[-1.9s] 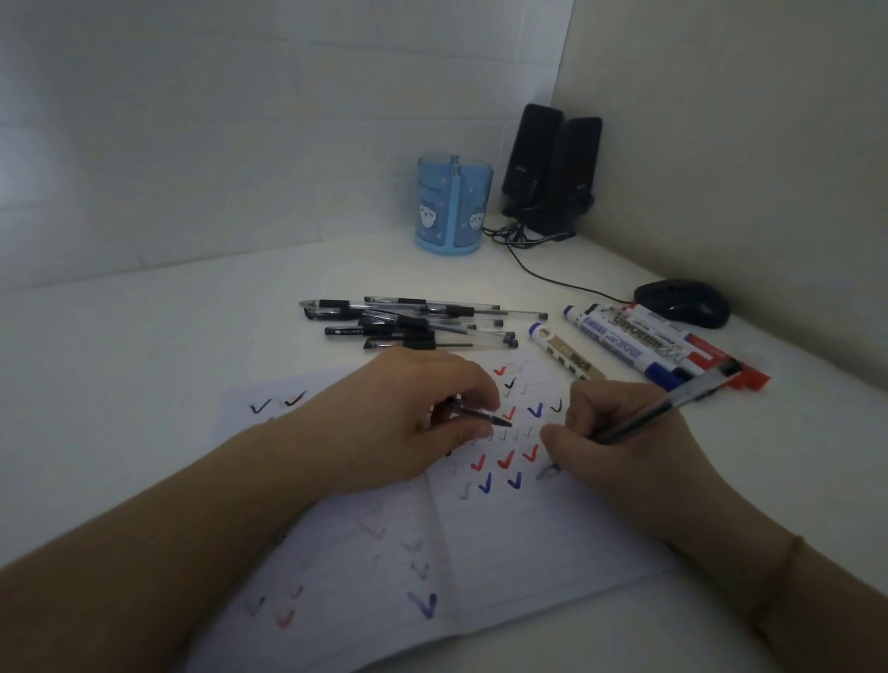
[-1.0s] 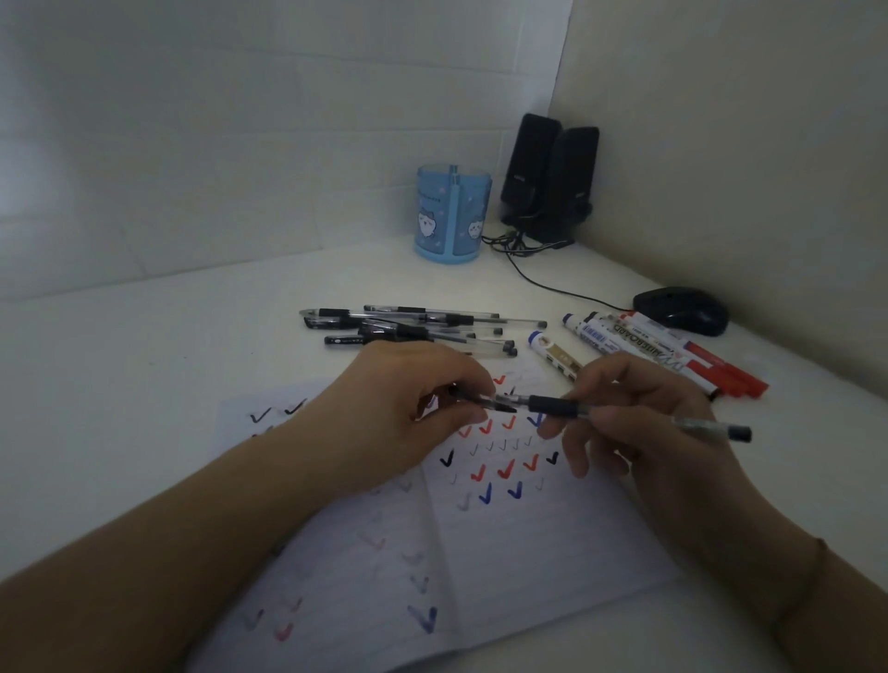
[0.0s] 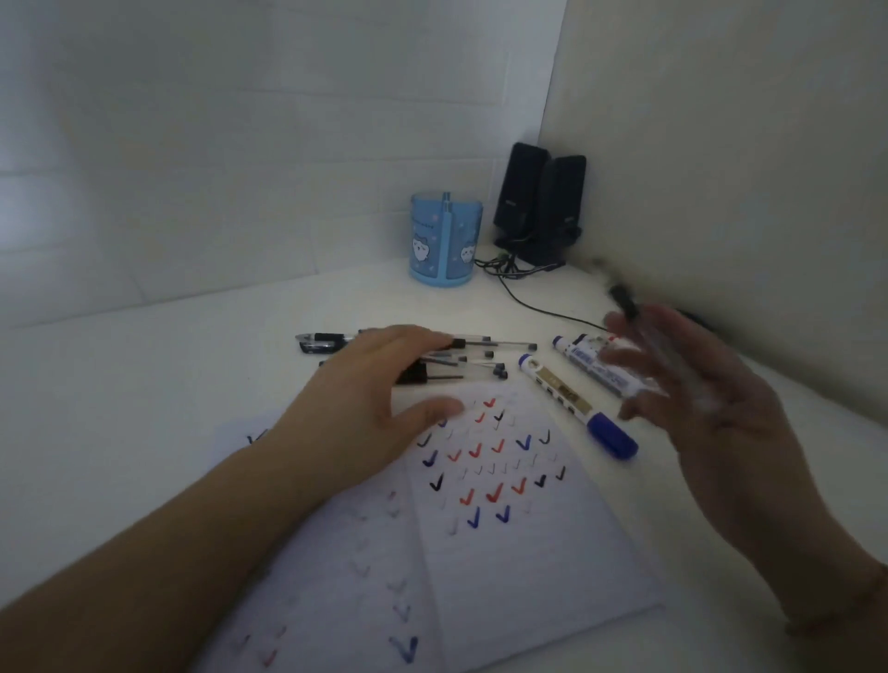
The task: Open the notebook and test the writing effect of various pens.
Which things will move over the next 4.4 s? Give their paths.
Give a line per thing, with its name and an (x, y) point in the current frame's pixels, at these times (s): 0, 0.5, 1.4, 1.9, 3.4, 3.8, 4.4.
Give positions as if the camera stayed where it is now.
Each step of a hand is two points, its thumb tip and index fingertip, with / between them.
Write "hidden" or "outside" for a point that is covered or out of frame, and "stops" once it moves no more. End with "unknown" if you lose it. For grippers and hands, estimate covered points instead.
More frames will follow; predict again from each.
clear gel pen with black grip: (655, 337) (627, 408) (615, 407) stops
clear gel pen with black grip: (427, 365) (413, 373) (587, 476) (641, 447) (588, 456) (623, 379) (619, 407)
left hand: (470, 404)/(456, 340) (395, 365)/(392, 358) (526, 473)/(515, 470) (475, 431)/(508, 398) (481, 434)/(507, 425) (516, 442)/(506, 344) (376, 366)/(382, 334)
right hand: (630, 388)/(625, 317) (599, 419)/(594, 396) (532, 478)/(537, 467) (542, 443)/(587, 473) (551, 456)/(545, 456) (590, 400)/(584, 374) (613, 407)/(627, 394)

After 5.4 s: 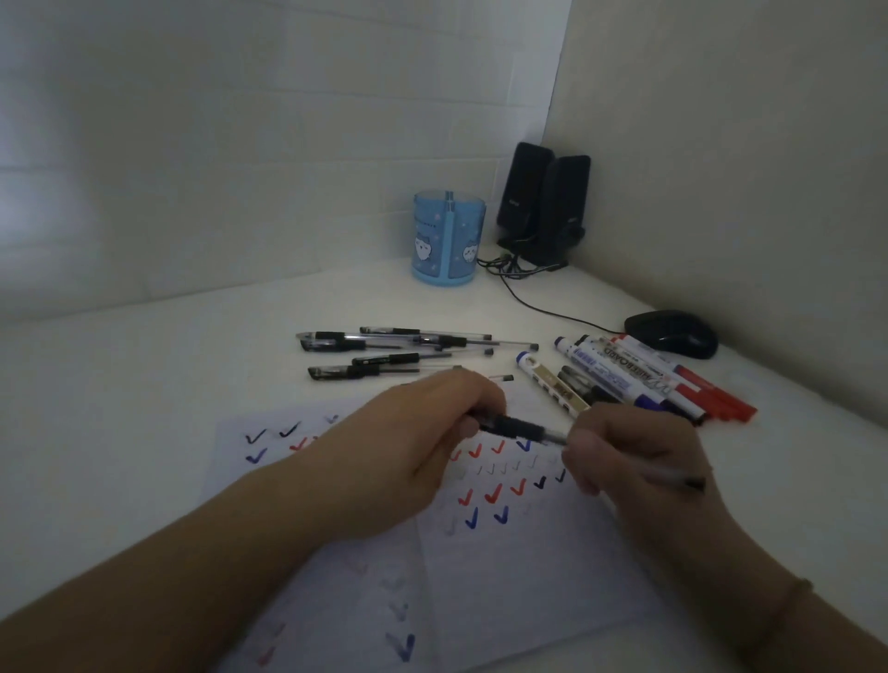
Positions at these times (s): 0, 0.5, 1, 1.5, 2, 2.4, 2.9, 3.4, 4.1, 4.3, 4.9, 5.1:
clear gel pen with black grip: (576, 445) (597, 507) (647, 484) (675, 446) (653, 449) (688, 439) (626, 448) (599, 465) (690, 347) (631, 387) (616, 380) hidden
clear pen barrel without a tip: (461, 378) (461, 378) (461, 378) (461, 378) (461, 378) (461, 378) (461, 378) (461, 378) (461, 378) (469, 383) (467, 353) (581, 407)
left hand: (476, 414)/(510, 413) (531, 502)/(469, 507) (517, 478)/(442, 467) (466, 417)/(473, 415) (475, 431)/(481, 424) (490, 445)/(489, 417) (495, 434)/(494, 419) (504, 454)/(508, 441) (401, 373)/(399, 367) (403, 374)/(397, 372) (397, 349)/(403, 354) (473, 386)/(483, 390)

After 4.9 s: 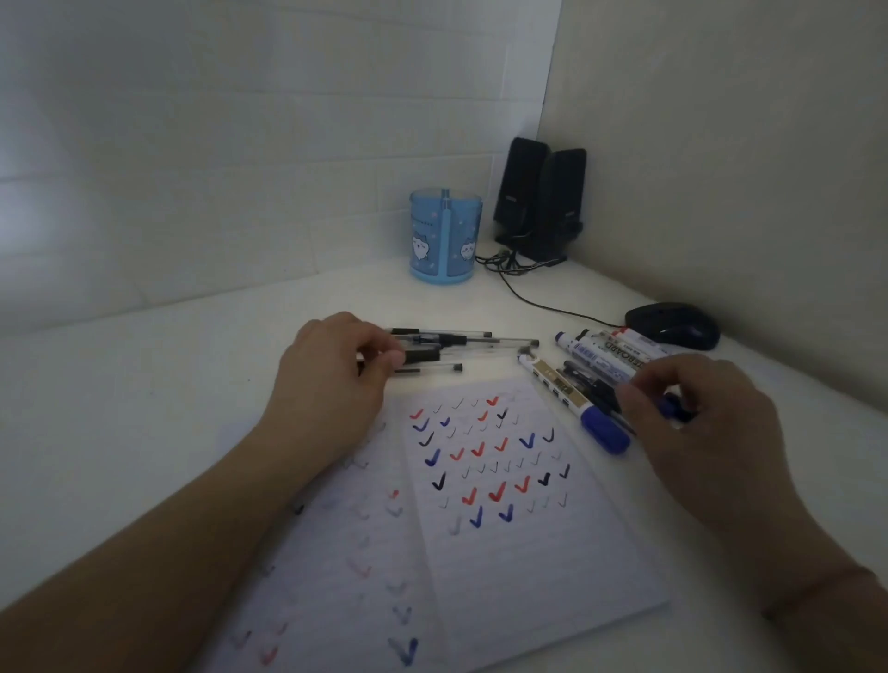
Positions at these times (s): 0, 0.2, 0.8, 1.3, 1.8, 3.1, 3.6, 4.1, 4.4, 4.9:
clear pen barrel without a tip: (465, 351) (575, 402) (658, 442) (627, 424) (831, 499) hidden hidden hidden hidden hidden
clear gel pen with black grip: (426, 357) (426, 357) (426, 357) (426, 357) (426, 357) (426, 357) (426, 357) (431, 350) (514, 340) (518, 356)
left hand: (397, 349)/(403, 354) (474, 384)/(483, 388) (489, 458)/(495, 434) (483, 458)/(491, 437) (651, 442)/(619, 435) outside (404, 371)/(395, 359) (414, 354)/(411, 353) (491, 353)/(489, 367) (502, 366)/(494, 361)
right hand: (617, 387)/(629, 388) (556, 451)/(547, 424) (608, 467)/(613, 465) (591, 412)/(573, 386) (740, 440)/(750, 411) outside (497, 357)/(494, 343) (476, 331)/(480, 340) (481, 325)/(492, 339) (484, 337)/(507, 354)

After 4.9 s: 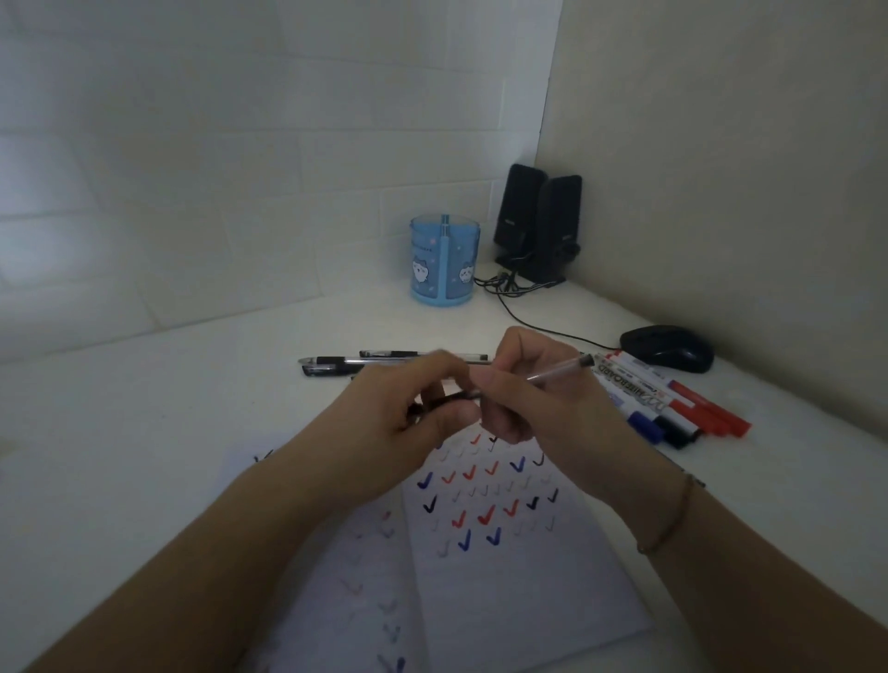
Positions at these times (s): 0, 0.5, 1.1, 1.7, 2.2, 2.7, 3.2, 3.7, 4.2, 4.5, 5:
clear gel pen with black grip: (502, 386) (551, 458) (537, 512) (575, 468) (563, 449) (571, 430) (631, 334) (621, 426) hidden hidden hidden
clear gel pen with black grip: hidden hidden hidden hidden hidden hidden (411, 382) (405, 385) (499, 368) (560, 445) (587, 444)
left hand: (487, 396)/(482, 389) (434, 421)/(471, 335) (453, 423)/(474, 394) (460, 439)/(464, 413) (483, 451)/(483, 437) (489, 445)/(481, 440) (410, 383)/(399, 360) (385, 387)/(380, 366) (446, 377)/(454, 373) (506, 445)/(513, 436) (506, 449)/(499, 409)
right hand: (471, 367)/(493, 383) (470, 460)/(482, 479) (455, 510)/(500, 528) (485, 445)/(506, 450) (530, 435)/(525, 441) (534, 421)/(528, 429) (648, 353)/(649, 327) (623, 416)/(622, 404) (528, 426)/(534, 389) (525, 423)/(530, 445) (558, 394)/(539, 423)

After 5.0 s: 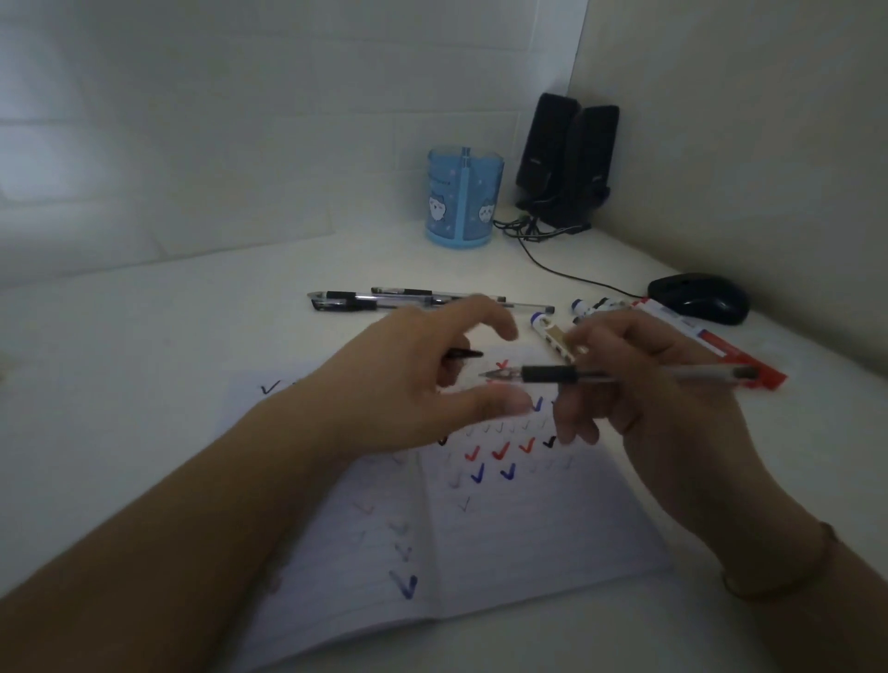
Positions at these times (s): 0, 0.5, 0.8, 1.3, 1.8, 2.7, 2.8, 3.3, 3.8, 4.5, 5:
clear gel pen with black grip: (620, 373) (596, 433) (588, 436) (642, 385) (622, 363) (610, 352) (595, 356) (643, 358) hidden hidden hidden
clear gel pen with black grip: (388, 305) (388, 305) (388, 305) (388, 305) (388, 305) (385, 306) (385, 306) (383, 307) (369, 312) (587, 352) (604, 379)
left hand: (528, 376)/(520, 339) (476, 381)/(494, 359) (482, 386)/(492, 362) (476, 375)/(494, 347) (493, 360)/(500, 345) (494, 351)/(501, 338) (473, 339)/(477, 328) (363, 316)/(361, 290) (339, 293)/(352, 296) (530, 360)/(525, 368) (543, 379)/(534, 383)
right hand: (590, 320)/(566, 353) (488, 424)/(545, 454) (497, 443)/(549, 460) (538, 372)/(562, 394) (590, 360)/(580, 360) (602, 341)/(549, 325) (608, 312)/(565, 325) (625, 372)/(618, 339) (627, 350)/(635, 328) (562, 349)/(588, 355) (579, 371)/(572, 380)

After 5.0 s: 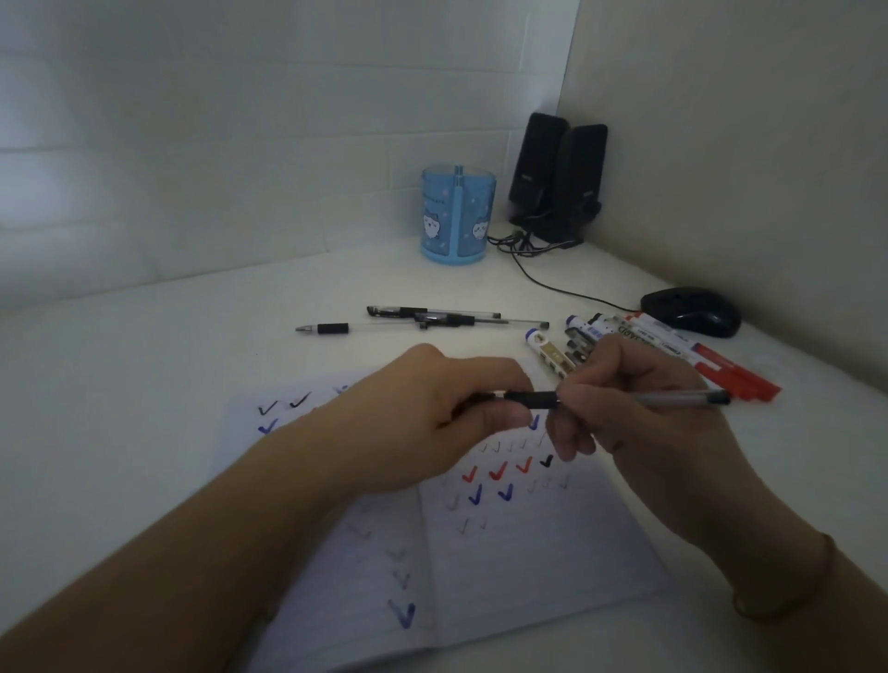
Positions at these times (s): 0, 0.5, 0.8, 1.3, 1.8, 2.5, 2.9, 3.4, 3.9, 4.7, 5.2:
clear gel pen with black grip: (599, 400) (621, 438) (600, 444) (622, 420) (633, 388) (613, 381) (666, 331) (644, 365) hidden hidden hidden
capless clear pen with black grip: (380, 327) (380, 327) (380, 327) (380, 327) (380, 327) (380, 327) (377, 327) (375, 326) (392, 302) (634, 433) (603, 446)
left hand: (539, 401)/(530, 404) (471, 382)/(498, 356) (481, 404)/(495, 372) (481, 390)/(497, 373) (490, 370)/(500, 361) (507, 374)/(529, 362) (401, 320)/(397, 294) (318, 331)/(322, 310) (336, 295)/(351, 294) (475, 411)/(476, 377) (479, 417)/(476, 375)
right hand: (574, 394)/(567, 403) (497, 454)/(544, 473) (492, 468)/(543, 487) (500, 430)/(541, 446) (587, 377)/(572, 376) (551, 379)/(548, 378) (654, 322)/(674, 301) (640, 377)/(626, 355) (612, 350)/(607, 348) (507, 454)/(526, 464) (502, 469)/(559, 482)

